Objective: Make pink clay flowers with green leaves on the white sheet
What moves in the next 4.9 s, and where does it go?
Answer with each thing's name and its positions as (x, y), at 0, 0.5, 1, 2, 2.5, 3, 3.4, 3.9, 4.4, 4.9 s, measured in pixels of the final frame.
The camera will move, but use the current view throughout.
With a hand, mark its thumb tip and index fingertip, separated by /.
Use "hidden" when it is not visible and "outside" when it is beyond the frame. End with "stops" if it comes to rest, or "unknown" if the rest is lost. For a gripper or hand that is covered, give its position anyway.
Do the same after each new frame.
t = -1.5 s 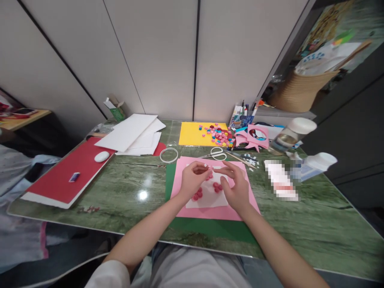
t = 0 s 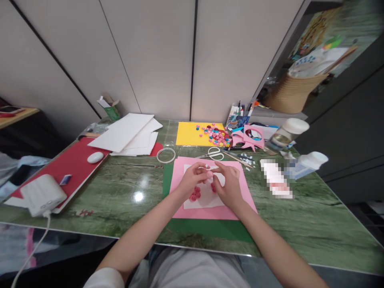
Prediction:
right hand: (216, 175)/(215, 162) (211, 180)/(214, 165) (212, 180)/(213, 168) (213, 179)/(217, 165) (214, 177)/(218, 165) (214, 176)/(215, 175) stops

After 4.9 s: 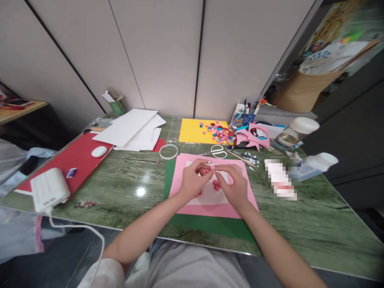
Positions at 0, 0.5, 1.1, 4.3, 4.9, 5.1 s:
small pink round petal piece: (213, 168) (214, 169) (215, 172) (202, 158) (207, 166) (203, 166)
left hand: (215, 171)/(211, 164) (215, 171)/(210, 164) (216, 174)/(214, 164) (204, 161)/(201, 154) (207, 169)/(206, 164) (207, 169)/(205, 162)

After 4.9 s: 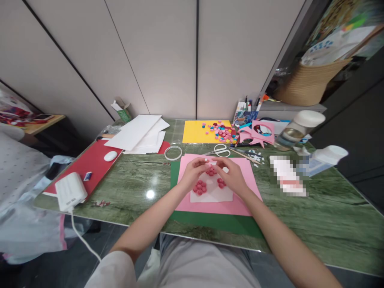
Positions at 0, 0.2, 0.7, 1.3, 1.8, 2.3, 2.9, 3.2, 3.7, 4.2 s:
small pink round petal piece: (208, 164) (205, 165) (211, 172) (212, 169) (209, 169) stops
right hand: (216, 167)/(212, 161) (216, 168)/(213, 162) (213, 172)/(209, 164) (213, 171)/(214, 169) stops

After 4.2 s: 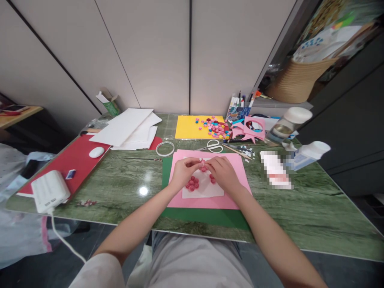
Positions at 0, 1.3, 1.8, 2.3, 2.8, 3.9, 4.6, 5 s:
right hand: (208, 166)/(205, 166) (206, 167)/(206, 167) (206, 167)/(205, 167) (208, 166)/(207, 166) (207, 168)/(206, 169) (206, 166)/(208, 169) (211, 164)/(212, 166) (248, 152)/(248, 152)

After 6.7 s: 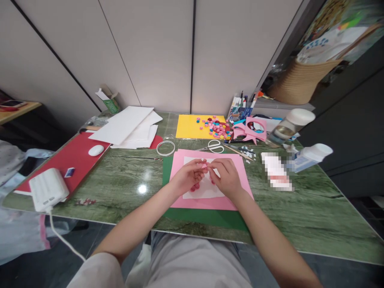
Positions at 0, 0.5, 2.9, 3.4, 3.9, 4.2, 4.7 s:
small pink round petal piece: (208, 166) (222, 181) (217, 184) stops
left hand: (203, 165)/(206, 161) (198, 163)/(199, 157) (210, 192)/(225, 186) (211, 196)/(224, 184) (211, 195)/(223, 184) (211, 196)/(223, 182) (210, 194)/(221, 179)
right hand: (211, 169)/(208, 169) (225, 179)/(228, 183) unknown

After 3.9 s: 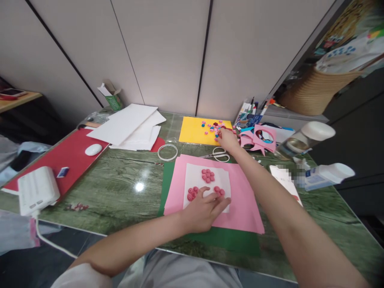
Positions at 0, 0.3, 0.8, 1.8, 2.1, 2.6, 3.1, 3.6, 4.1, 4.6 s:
small pink round petal piece: hidden hidden (217, 137) (220, 176) (217, 179) (223, 178) (220, 182) (218, 185) (216, 185) (214, 184)
left hand: (215, 213)/(229, 200) (215, 214)/(229, 199) (214, 210)/(227, 194) (215, 175)/(211, 164) (218, 180)/(211, 166) (219, 192)/(224, 180) (213, 190)/(223, 183) (215, 188)/(223, 186) (215, 187)/(222, 187) (215, 184)/(216, 176)
right hand: (220, 138)/(218, 133) (208, 133)/(209, 129) (217, 139)/(218, 136) (225, 181)/(225, 175) (220, 185)/(219, 180) (228, 181)/(225, 178) (226, 185)/(223, 183) (224, 189)/(221, 187) (222, 192)/(219, 190) (222, 193)/(219, 193)

